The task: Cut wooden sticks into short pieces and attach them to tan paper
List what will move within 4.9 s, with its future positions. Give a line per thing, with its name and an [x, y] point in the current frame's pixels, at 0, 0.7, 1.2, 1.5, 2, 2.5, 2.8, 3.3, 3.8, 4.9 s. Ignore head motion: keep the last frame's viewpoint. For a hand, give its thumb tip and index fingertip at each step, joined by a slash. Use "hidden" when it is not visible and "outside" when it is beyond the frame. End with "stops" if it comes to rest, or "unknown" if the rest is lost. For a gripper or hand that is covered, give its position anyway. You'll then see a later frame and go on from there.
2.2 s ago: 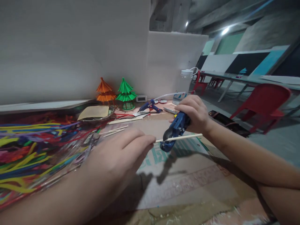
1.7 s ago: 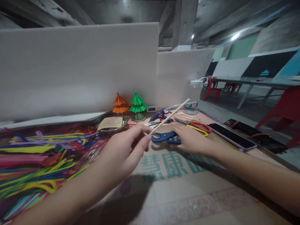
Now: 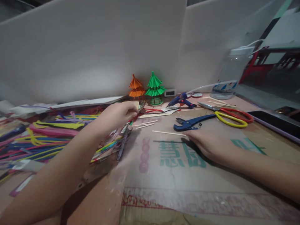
long wooden stick: [171, 133] [170, 136] [171, 147] [168, 145] [170, 146] [173, 145] [173, 145] [174, 145] [174, 138] [174, 137]
left hand: [138, 115]/[138, 117] [177, 154]/[181, 149] [169, 166]/[170, 160] [158, 169]/[170, 159] [156, 172]/[171, 161] [154, 174]/[169, 159] [160, 174]/[168, 160] [161, 173]/[170, 159] [160, 153]/[169, 145] [163, 160]/[171, 148]
right hand: [189, 139]/[183, 138] [188, 137]/[179, 136] [185, 147]/[179, 147] [184, 145]/[178, 146] [187, 145]/[178, 146] [187, 145]/[178, 145] [188, 144]/[179, 146] [188, 145]/[180, 147] [186, 134]/[178, 136] [182, 137]/[177, 138]

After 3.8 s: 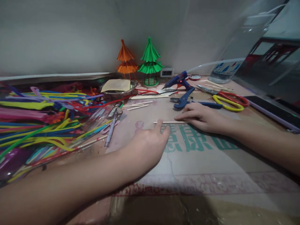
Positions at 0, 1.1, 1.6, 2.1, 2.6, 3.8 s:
left hand: [155, 138]/[165, 129] [158, 145]/[167, 133] [160, 145]/[166, 135] [160, 144]/[165, 137] stops

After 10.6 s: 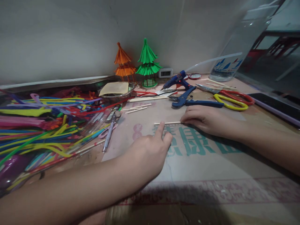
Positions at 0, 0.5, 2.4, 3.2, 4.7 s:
blue cutting pliers: [187, 100] [187, 100] [187, 100] [269, 60] [255, 101]
long wooden stick: [171, 122] [171, 123] [185, 114] [245, 56] hidden
left hand: [155, 146]/[163, 139] [154, 145]/[162, 140] [165, 117]/[163, 120] [223, 78]/[218, 84] [244, 99]/[210, 124]
right hand: [185, 121]/[182, 125] [185, 121]/[183, 125] [194, 110]/[192, 100] unknown

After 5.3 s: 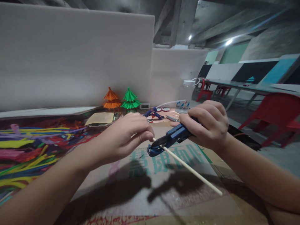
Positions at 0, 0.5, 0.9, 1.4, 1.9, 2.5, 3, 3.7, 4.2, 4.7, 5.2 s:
blue cutting pliers: [174, 136] [177, 138] [177, 139] [177, 139] [175, 139] stops
long wooden stick: [184, 164] [181, 169] [180, 168] [180, 168] [179, 169] [179, 169] [180, 169] [179, 169] [179, 171] [181, 177] [193, 169]
left hand: [154, 134]/[148, 144] [157, 135]/[149, 146] [156, 136]/[148, 147] [155, 136]/[148, 146] [156, 137]/[148, 146] [155, 137]/[149, 146] [155, 138]/[149, 146] [155, 138]/[150, 146] [156, 138]/[149, 147] [155, 139]/[150, 149] [158, 139]/[150, 150]

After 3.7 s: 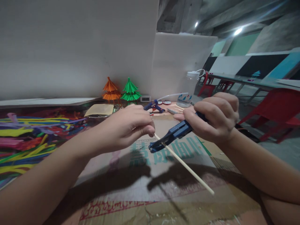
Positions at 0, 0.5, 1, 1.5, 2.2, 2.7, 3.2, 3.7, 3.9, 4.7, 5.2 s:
blue cutting pliers: [177, 131] [177, 132] [179, 133] [177, 133] [162, 124] [161, 125] [161, 126] [161, 127] [159, 126] [146, 156] [149, 155]
long wooden stick: [181, 161] [181, 162] [183, 168] [195, 160] [148, 119] [148, 122] [148, 123] [148, 125] [146, 123] hidden hidden
left hand: [157, 129]/[151, 138] [158, 129]/[150, 138] [157, 130]/[151, 140] [160, 130]/[151, 141] [145, 122]/[157, 99] [149, 130]/[161, 111] [149, 131]/[161, 111] [149, 132]/[163, 110] [146, 127]/[159, 105] [167, 109]/[175, 103] [129, 124]/[130, 122]
right hand: [180, 113]/[180, 116] [181, 113]/[179, 117] [180, 113]/[180, 119] [180, 119]/[178, 118] [157, 140]/[159, 135] [157, 137]/[163, 136] [158, 137]/[161, 135] [156, 138]/[160, 135] [156, 137]/[158, 132] [155, 156]/[150, 145] [155, 155]/[151, 146]

